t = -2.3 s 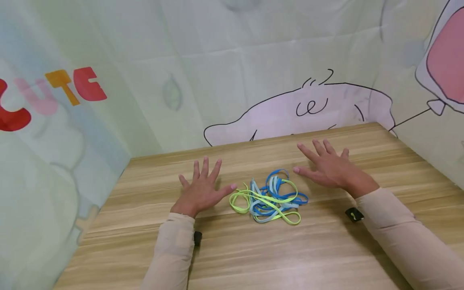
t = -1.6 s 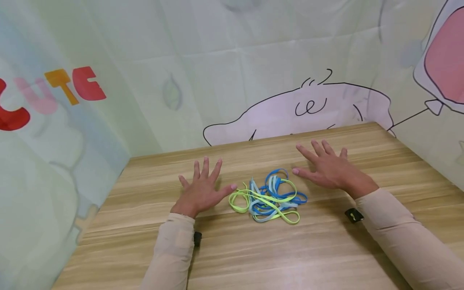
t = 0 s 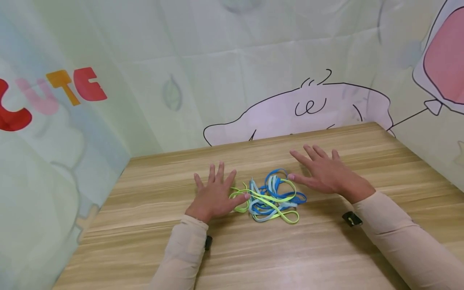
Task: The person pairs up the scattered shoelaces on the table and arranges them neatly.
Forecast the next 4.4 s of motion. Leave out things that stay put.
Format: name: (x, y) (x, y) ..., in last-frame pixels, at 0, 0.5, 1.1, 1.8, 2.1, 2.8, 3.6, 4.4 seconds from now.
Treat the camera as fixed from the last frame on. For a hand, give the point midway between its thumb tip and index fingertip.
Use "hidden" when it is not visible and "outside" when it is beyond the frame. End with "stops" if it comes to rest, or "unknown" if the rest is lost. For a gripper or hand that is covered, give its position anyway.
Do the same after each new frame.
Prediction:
left hand: (233, 181) (238, 186) (238, 190) stops

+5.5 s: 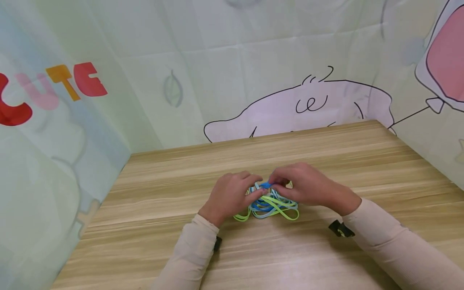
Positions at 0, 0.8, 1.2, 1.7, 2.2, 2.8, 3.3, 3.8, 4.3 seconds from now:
blue shoelace: (265, 185) (265, 182) (264, 176) (262, 173) (264, 168) (264, 161) (266, 154) (268, 149) (267, 144)
left hand: (255, 186) (251, 185) (244, 178) (238, 173) (234, 170) (228, 165) (221, 160) (214, 157) (205, 155)
right hand: (261, 187) (262, 182) (264, 178) (267, 174) (273, 166) (281, 157) (291, 147) (305, 136) (312, 128)

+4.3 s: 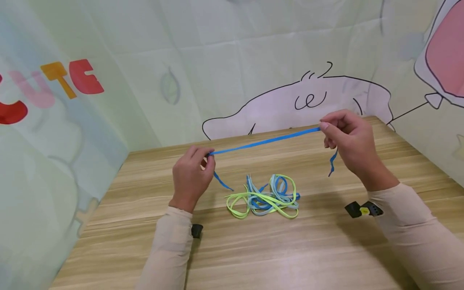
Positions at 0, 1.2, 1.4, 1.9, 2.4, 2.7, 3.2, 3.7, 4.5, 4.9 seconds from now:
blue shoelace: (266, 141) (263, 143) (263, 144) (265, 145) (267, 145) (268, 147) (270, 145) (272, 144) (276, 146) (275, 156)
left hand: (203, 153) (194, 156) (192, 156) (194, 159) (198, 156) (201, 155) (205, 155) stops
right hand: (311, 125) (312, 127) (311, 128) (315, 127) (315, 129) (314, 129) (317, 126) (322, 128) (329, 128) (323, 131)

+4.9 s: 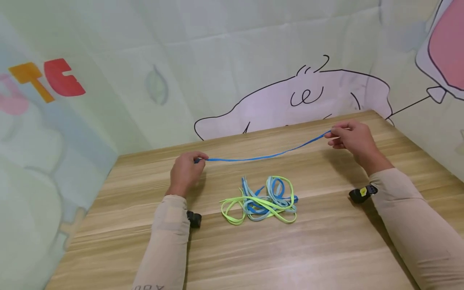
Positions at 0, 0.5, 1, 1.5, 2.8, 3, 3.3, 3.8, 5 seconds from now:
left hand: (198, 159) (199, 164) (197, 167) (192, 169) (199, 169) (200, 169) (202, 169) (206, 171) (217, 176)
right hand: (321, 129) (317, 129) (318, 134) (320, 135) (315, 134) (314, 135) (307, 138) (295, 147) (279, 161)

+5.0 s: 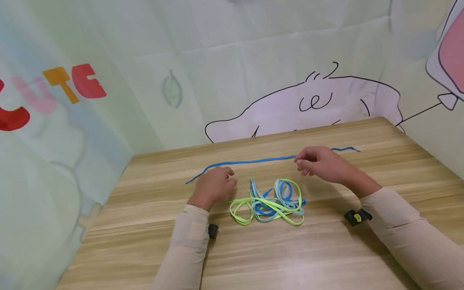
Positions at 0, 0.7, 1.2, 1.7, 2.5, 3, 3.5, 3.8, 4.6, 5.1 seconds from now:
blue shoelace: (274, 205) (274, 205) (274, 205) (276, 203) (282, 185) (286, 166) (290, 157) (291, 153) (283, 144) (281, 144)
left hand: (226, 176) (232, 176) (239, 181) (242, 182) (269, 179) (277, 187) (273, 186) (266, 179) (231, 158) (220, 155)
right hand: (287, 164) (280, 171) (275, 181) (278, 189) (272, 174) (281, 157) (287, 147) (293, 141) (303, 137) (305, 136)

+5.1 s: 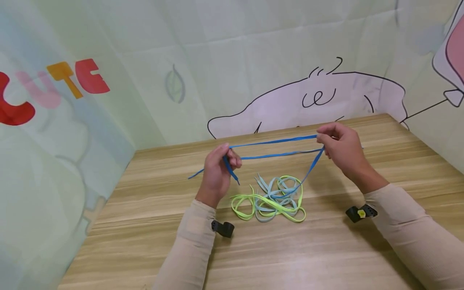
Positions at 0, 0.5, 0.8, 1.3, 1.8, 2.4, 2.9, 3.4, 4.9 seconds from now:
blue shoelace: (283, 140) (281, 140) (281, 140) (280, 140) (279, 139) (279, 138) (279, 139) (279, 138) (274, 135)
left hand: (222, 151) (216, 150) (216, 150) (212, 150) (211, 150) (210, 150) (210, 150) (208, 150) (196, 143)
right hand: (307, 133) (309, 133) (309, 133) (309, 133) (312, 131) (315, 129) (317, 130) (319, 128) (328, 128)

